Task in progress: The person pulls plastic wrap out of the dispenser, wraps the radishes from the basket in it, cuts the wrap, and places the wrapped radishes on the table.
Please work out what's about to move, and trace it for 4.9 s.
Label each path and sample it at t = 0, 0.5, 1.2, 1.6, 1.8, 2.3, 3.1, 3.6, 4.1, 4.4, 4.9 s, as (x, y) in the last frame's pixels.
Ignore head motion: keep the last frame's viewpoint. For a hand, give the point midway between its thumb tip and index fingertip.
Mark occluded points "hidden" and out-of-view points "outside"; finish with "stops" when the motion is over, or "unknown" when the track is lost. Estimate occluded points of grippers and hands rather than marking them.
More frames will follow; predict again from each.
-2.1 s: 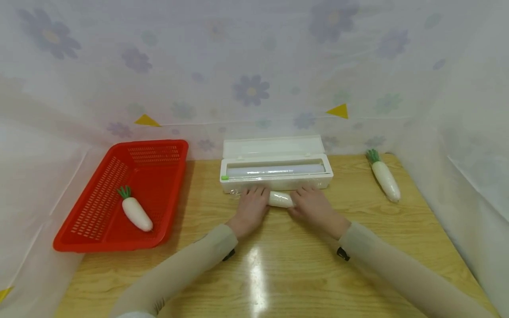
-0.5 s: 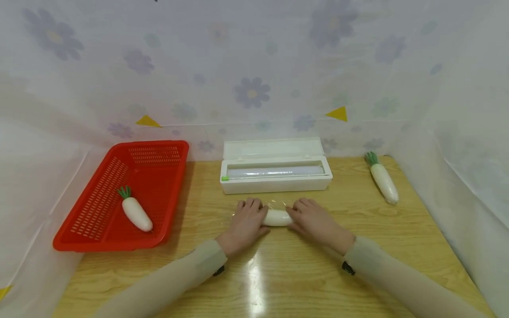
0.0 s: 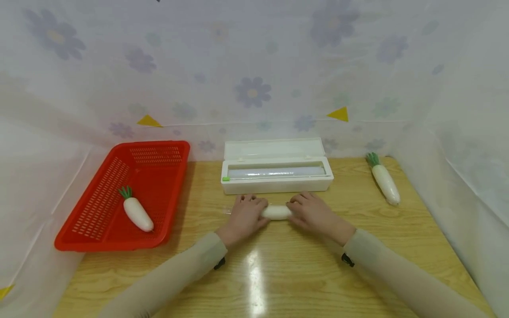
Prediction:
white radish with green top: (275, 213) (275, 212) (276, 223) (275, 220) (275, 217) (275, 215) (277, 221) (277, 216) (276, 213) (276, 215) (279, 217)
left hand: (272, 212) (270, 211) (268, 224) (268, 220) (268, 219) (267, 216) (268, 222) (267, 216) (268, 213) (267, 217) (275, 217)

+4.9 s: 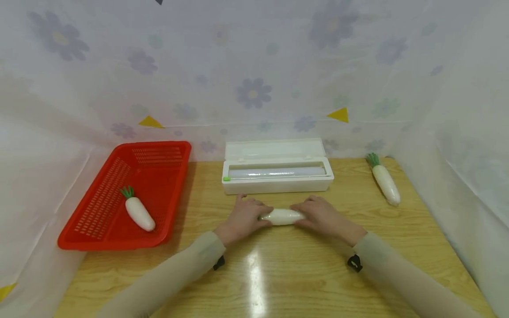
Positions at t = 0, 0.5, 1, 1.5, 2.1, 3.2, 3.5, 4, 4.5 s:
left hand: (275, 217) (276, 216) (276, 215) (276, 215) (277, 214) (277, 214) (269, 212) (242, 211) (245, 211)
right hand: (297, 215) (313, 218) (313, 215) (305, 210) (301, 211) stops

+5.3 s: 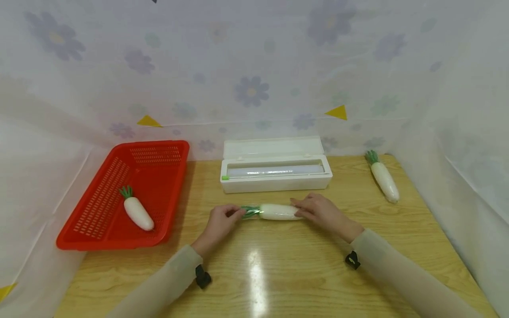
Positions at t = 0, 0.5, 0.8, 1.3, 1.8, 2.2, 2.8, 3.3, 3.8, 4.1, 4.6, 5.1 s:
white radish with green top: (275, 212) (275, 212) (274, 212) (274, 214) (274, 214) (275, 207) (275, 219) (274, 219) (273, 220) (278, 208) (340, 166) (362, 171)
left hand: (247, 212) (246, 210) (246, 210) (245, 210) (240, 205) (257, 208) (266, 219) (265, 218) (266, 216) (256, 199) (245, 200) (245, 207)
right hand: (296, 209) (295, 210) (294, 210) (295, 211) (297, 212) (295, 212) (295, 222) (293, 220) (291, 223) (301, 213) (356, 184) (373, 192)

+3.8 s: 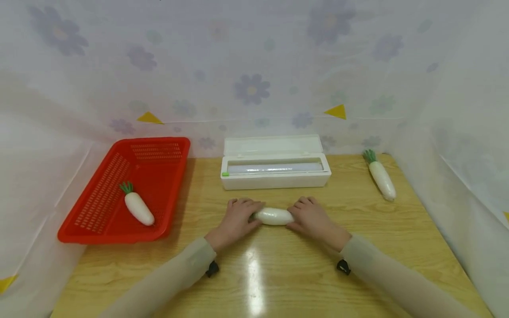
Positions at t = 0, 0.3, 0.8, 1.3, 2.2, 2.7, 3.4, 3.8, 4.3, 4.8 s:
white radish with green top: (273, 216) (277, 204) (338, 163) (360, 169) stops
left hand: (265, 212) (256, 195) (245, 196) (245, 203) (245, 204) (246, 203) (239, 180) (235, 173) (235, 173) (235, 168)
right hand: (289, 219) (300, 209) (354, 182) (370, 190) (372, 191) (372, 190) (351, 170) (327, 168) (318, 170) (318, 166)

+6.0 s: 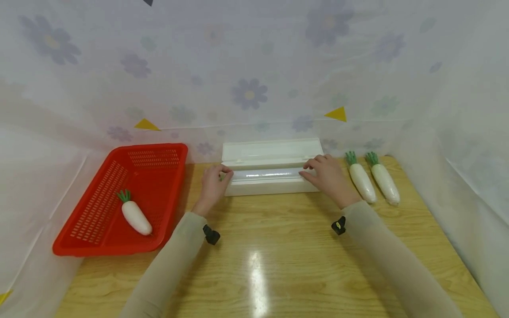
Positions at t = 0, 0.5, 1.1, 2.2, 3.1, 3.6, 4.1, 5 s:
right hand: (305, 172) (300, 170) (305, 167) (310, 168) (309, 168) (312, 169) (313, 167) (317, 167)

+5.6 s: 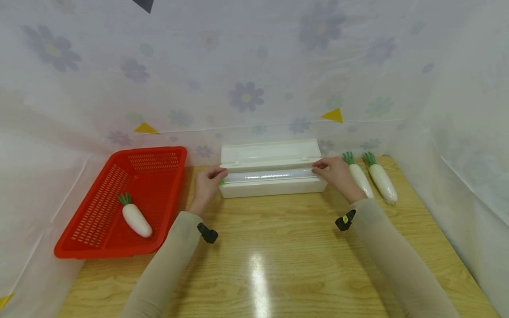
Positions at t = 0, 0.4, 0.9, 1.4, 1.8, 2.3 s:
clear plastic wrap: (271, 174) (270, 173) (271, 172) (270, 171) (270, 167) (270, 161)
left hand: (229, 171) (229, 168) (229, 170) (227, 166) (225, 160) (222, 151)
right hand: (314, 169) (314, 164) (314, 162) (314, 162) (317, 155) (319, 145)

